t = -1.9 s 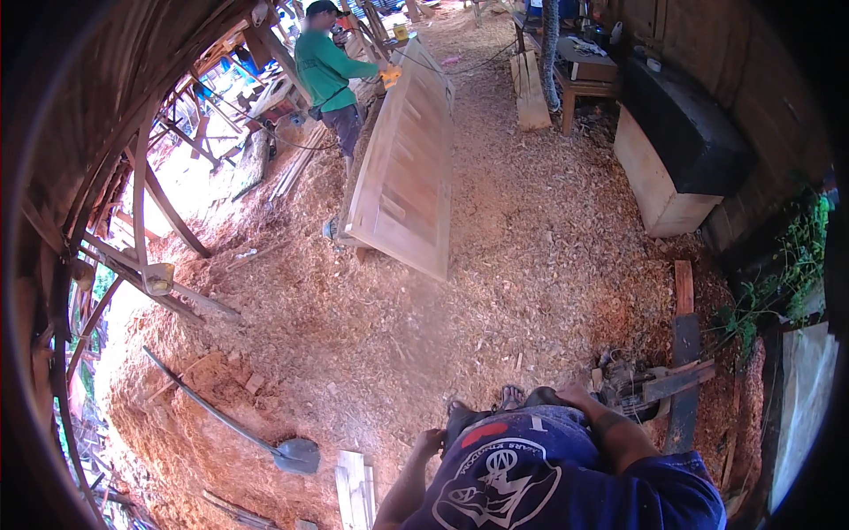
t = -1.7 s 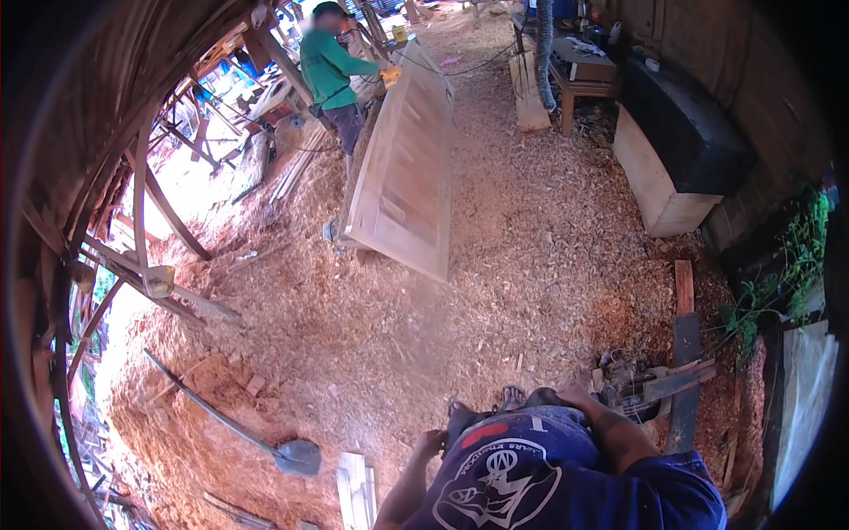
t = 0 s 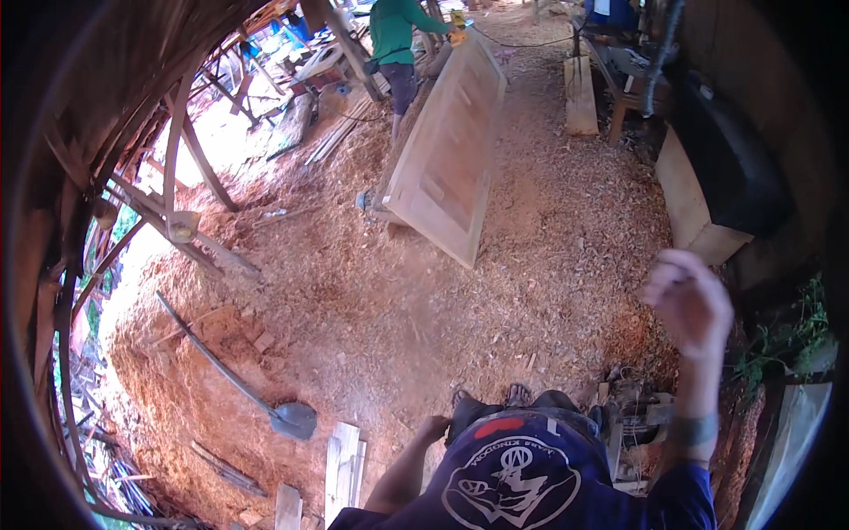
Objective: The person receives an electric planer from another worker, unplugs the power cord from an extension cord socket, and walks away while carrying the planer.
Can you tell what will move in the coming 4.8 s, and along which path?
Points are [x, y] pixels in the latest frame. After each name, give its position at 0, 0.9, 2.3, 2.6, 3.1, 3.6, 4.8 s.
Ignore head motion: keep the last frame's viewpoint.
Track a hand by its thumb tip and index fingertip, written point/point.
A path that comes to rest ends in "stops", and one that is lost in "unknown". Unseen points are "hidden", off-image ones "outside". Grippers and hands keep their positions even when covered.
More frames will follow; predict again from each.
right hand: [705, 265]/[675, 252] [579, 389]/[579, 391] [570, 393]/[571, 395] stops

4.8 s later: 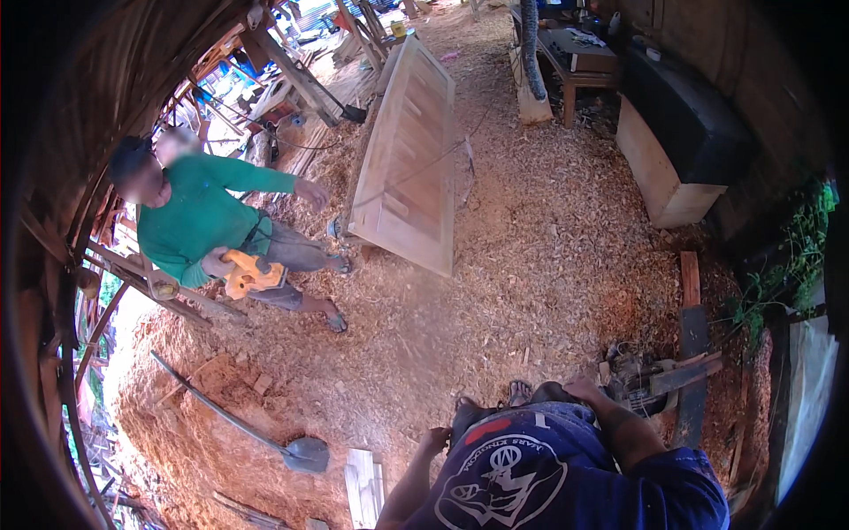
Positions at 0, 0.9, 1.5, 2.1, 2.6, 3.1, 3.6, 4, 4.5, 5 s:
yellow electric planer: [252, 274] [252, 274] [252, 274] [252, 274] [252, 274] [598, 292] [627, 369] [623, 369] [623, 351] [648, 330]
left hand: [449, 427]/[453, 429] [444, 433]/[450, 427] [440, 443]/[441, 435] [435, 477]/[435, 477] [435, 432]/[437, 431] [433, 446]/[431, 443] [440, 407]/[440, 405] [452, 399]/[451, 400] [431, 355]/[431, 358] [379, 216]/[380, 218]
right hand: [564, 384]/[567, 386] [562, 389]/[565, 386] [470, 272]/[456, 280] [472, 233]/[454, 236] [533, 216]/[516, 215] [619, 265]/[604, 264] [659, 342]/[655, 350] [649, 345]/[649, 350] [644, 337]/[644, 339] [674, 324]/[670, 324]

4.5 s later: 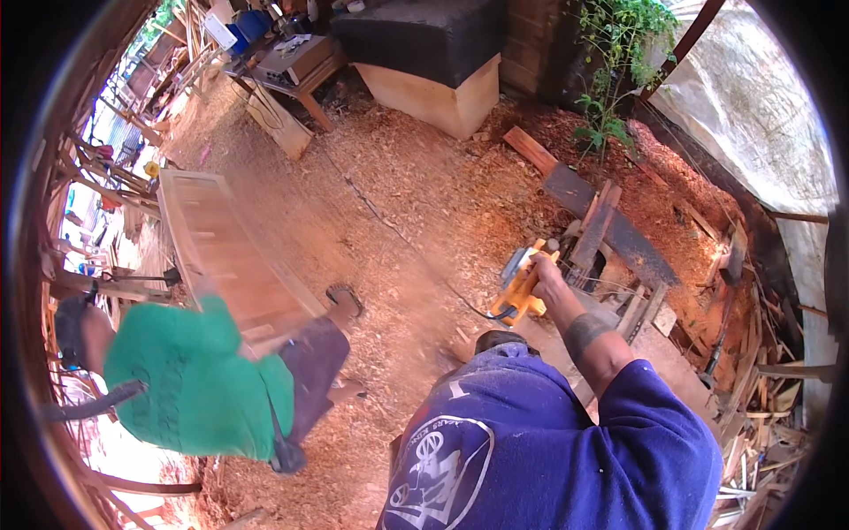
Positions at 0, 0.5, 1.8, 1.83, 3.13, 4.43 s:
yellow electric planer: [524, 281] [525, 220] [568, 165] [567, 160] hidden hidden
black power cord with plug: [385, 221] [385, 221] [385, 221] [385, 221] [385, 221] [298, 98]
left hand: [390, 428]/[393, 428] [249, 373]/[252, 372] [399, 278]/[400, 279] [403, 269]/[404, 271] [278, 175]/[280, 180] [228, 43]/[220, 44]
right hand: [531, 253]/[532, 254] [548, 211]/[544, 214] [571, 175]/[577, 177] [574, 170]/[579, 173] [311, 56]/[314, 59] [240, 36]/[236, 32]

